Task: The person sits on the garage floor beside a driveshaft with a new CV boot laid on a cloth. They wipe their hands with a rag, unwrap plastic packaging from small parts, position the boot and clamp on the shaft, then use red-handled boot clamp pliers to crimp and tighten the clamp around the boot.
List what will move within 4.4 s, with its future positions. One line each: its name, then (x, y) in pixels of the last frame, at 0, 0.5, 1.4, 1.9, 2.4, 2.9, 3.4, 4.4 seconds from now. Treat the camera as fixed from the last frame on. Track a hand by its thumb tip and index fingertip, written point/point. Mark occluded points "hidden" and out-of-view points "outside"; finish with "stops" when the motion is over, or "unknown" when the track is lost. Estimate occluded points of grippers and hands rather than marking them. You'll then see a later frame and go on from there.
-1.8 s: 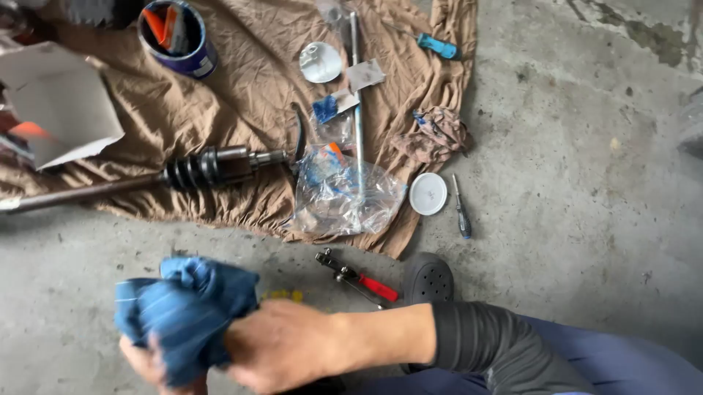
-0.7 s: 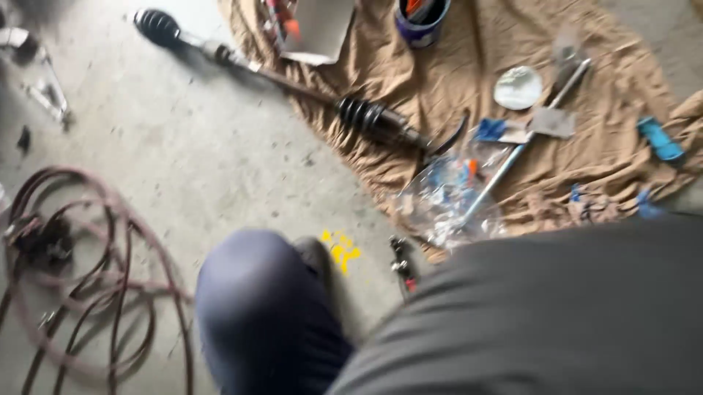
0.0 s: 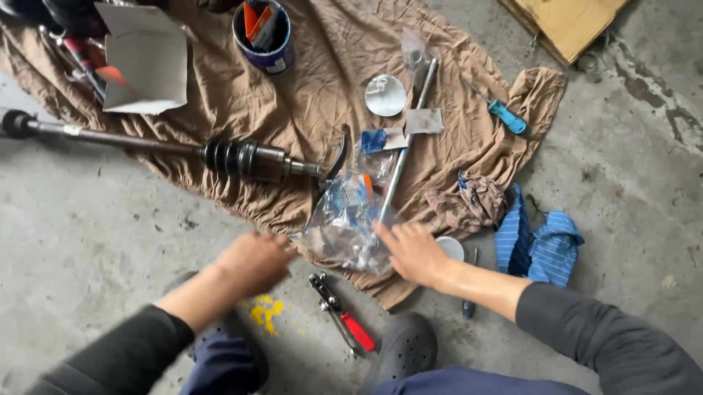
small clear plastic bag: (377, 165) (389, 160) (428, 128) (403, 156) (398, 161) (395, 177) (400, 186) (400, 172)
orange and blue packet: (381, 139) (381, 139) (421, 150) (433, 139) stops
left hand: (287, 275)/(284, 259) (286, 285)/(285, 271) (370, 202)/(365, 199) (399, 152)/(399, 158) (401, 168)/(401, 171) (402, 185)/(400, 181) (398, 179)/(391, 180) (387, 167)/(386, 173)
right hand: (394, 268)/(378, 225) (397, 183)/(402, 168) (439, 147)/(435, 136) (411, 173)/(409, 154) (411, 176)/(415, 170) (408, 176)/(408, 171) (407, 174)/(415, 175) (411, 161)/(420, 159)

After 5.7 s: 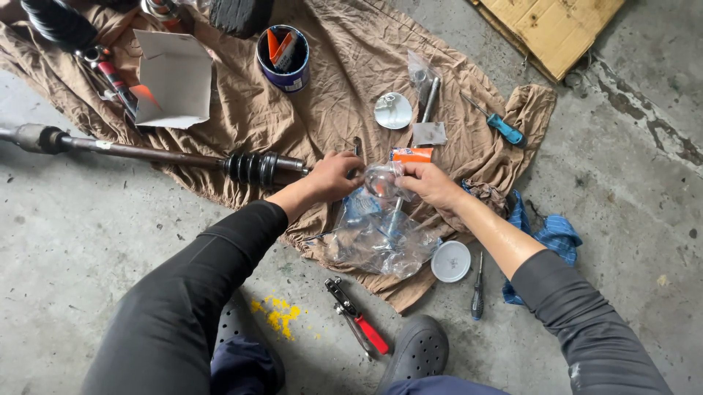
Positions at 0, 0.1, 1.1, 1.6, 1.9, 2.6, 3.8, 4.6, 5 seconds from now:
small clear plastic bag: (382, 182) (382, 185) (378, 188) (385, 168) (385, 171) (396, 155) hidden (414, 142) (414, 142)
metal boot clamp band: (380, 183) (381, 186) (377, 194) (383, 171) (384, 174) (431, 159) (358, 161) (292, 157) (283, 191)
left hand: (363, 181)/(362, 172) (364, 180)/(361, 175) (371, 171)/(370, 170) (370, 156)/(361, 155) (373, 155)/(371, 148) (366, 160)/(364, 150) (348, 169)/(363, 159) (285, 165)/(293, 167) (277, 196)/(283, 200)
right hand: (396, 181)/(388, 180) (399, 183)/(390, 180) (388, 191)/(388, 188) (401, 170)/(397, 155) (398, 173)/(395, 168) (454, 148)/(448, 150) (379, 141)/(363, 141) (299, 164)/(293, 158) (285, 196)/(284, 195)

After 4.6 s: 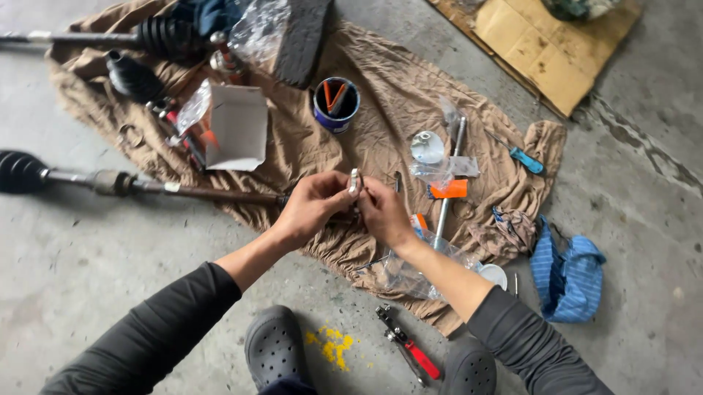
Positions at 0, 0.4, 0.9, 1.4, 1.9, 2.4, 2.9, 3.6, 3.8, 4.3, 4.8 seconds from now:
metal boot clamp band: (355, 183) (340, 213) (329, 245) (348, 253) (348, 261) (361, 274) (364, 281) (364, 286) (362, 289) (362, 277) (365, 272)
left hand: (354, 191)/(358, 192) (339, 218)/(341, 222) (326, 239)/(327, 246) (345, 258)/(350, 256) (351, 271)/(357, 269) (356, 278)/(361, 278) (357, 286)/(358, 290) (359, 290)/(359, 293) (356, 294)/(357, 296) (365, 281)/(356, 280) (366, 278)/(362, 285)
right hand: (358, 188)/(351, 183) (341, 217)/(337, 217) (333, 249)/(328, 252) (340, 265)/(340, 239) (352, 261)/(352, 248) (363, 266)/(363, 265) (366, 276)/(371, 281) (368, 291)/(373, 286) (364, 294)/(371, 294) (368, 284)/(370, 288) (371, 281)/(373, 284)

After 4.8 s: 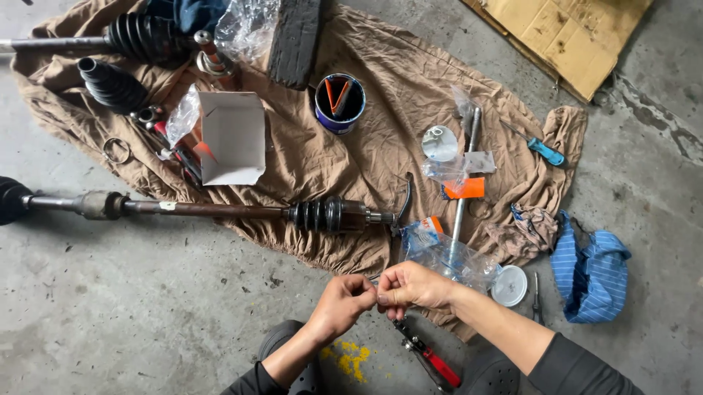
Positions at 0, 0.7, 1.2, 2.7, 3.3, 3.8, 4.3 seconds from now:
metal boot clamp band: (375, 287) (350, 244) (340, 223) (331, 236) (336, 237) (319, 240) (342, 214)
left hand: (375, 294)/(373, 301) (351, 248)/(356, 241) (333, 235)/(323, 204) (319, 236)/(306, 220) (304, 233)/(311, 224) (298, 231)/(294, 216) (323, 199)/(337, 181)
right hand: (381, 297)/(384, 299) (353, 247)/(352, 241) (358, 237)/(356, 220) (349, 248)/(353, 242) (357, 260)/(358, 254) (344, 269)/(337, 248) (352, 233)/(353, 212)

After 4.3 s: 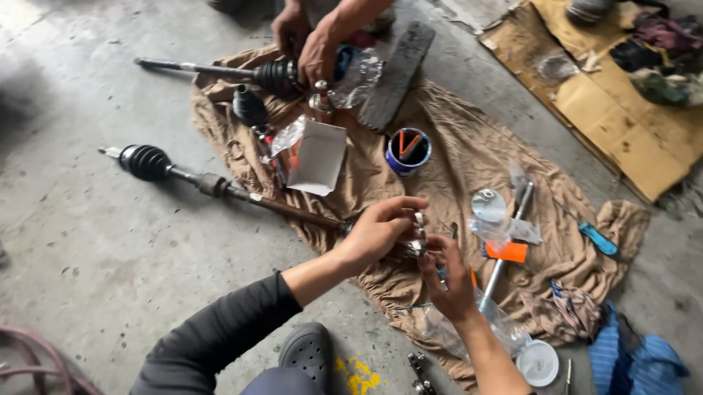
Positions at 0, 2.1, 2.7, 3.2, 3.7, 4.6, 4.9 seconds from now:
metal boot clamp band: (420, 236) (493, 239) (488, 263) (488, 264) (449, 270) (449, 267) (442, 271)
driveshaft with black CV boots: (308, 216) (308, 216) (337, 223) (341, 213) (343, 230) (356, 228) (355, 231)
left hand: (410, 217)/(425, 206) (482, 213)/(472, 195) (380, 262)/(381, 227) (393, 251)/(385, 213) (386, 268)/(390, 237) (406, 261)/(406, 233) (404, 264)/(404, 234)
right hand: (423, 256)/(428, 239) (504, 251)/(502, 259) (490, 274)/(490, 283) (488, 279)/(493, 277) (439, 275)/(450, 269) (442, 291)/(455, 283) (427, 285)/(440, 284)

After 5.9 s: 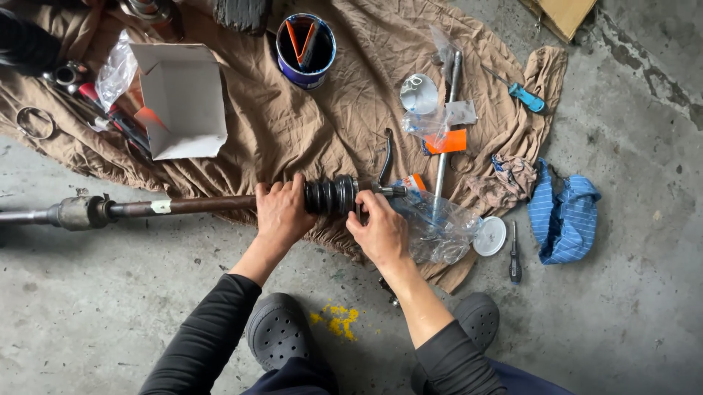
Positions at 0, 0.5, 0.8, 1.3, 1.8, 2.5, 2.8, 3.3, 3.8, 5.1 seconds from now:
metal boot clamp band: (357, 195) (355, 188) (369, 190) (371, 200) (370, 201) (372, 201) (371, 201) (367, 198) (346, 198) (348, 198)
driveshaft with black CV boots: (233, 202) (235, 204) (245, 205) (265, 200) (249, 201) (246, 196) (241, 200) (236, 203) (222, 208) (253, 201)
left hand: (310, 213)/(300, 179) (353, 192)/(357, 157) (359, 201)/(365, 184) (360, 195)/(362, 181) (359, 192)/(371, 181) (363, 192)/(373, 183) (362, 193)/(372, 185) (358, 197)/(372, 188) (339, 196)/(358, 181) (336, 221)/(341, 159)
right hand: (349, 213)/(358, 200) (361, 208)/(366, 196) (360, 207)/(368, 190) (363, 208)/(371, 188) (377, 219)/(372, 223) (379, 217)/(384, 210) (376, 206)/(373, 201) (360, 211)/(369, 207) (343, 220)/(350, 221) (339, 223)/(354, 212)

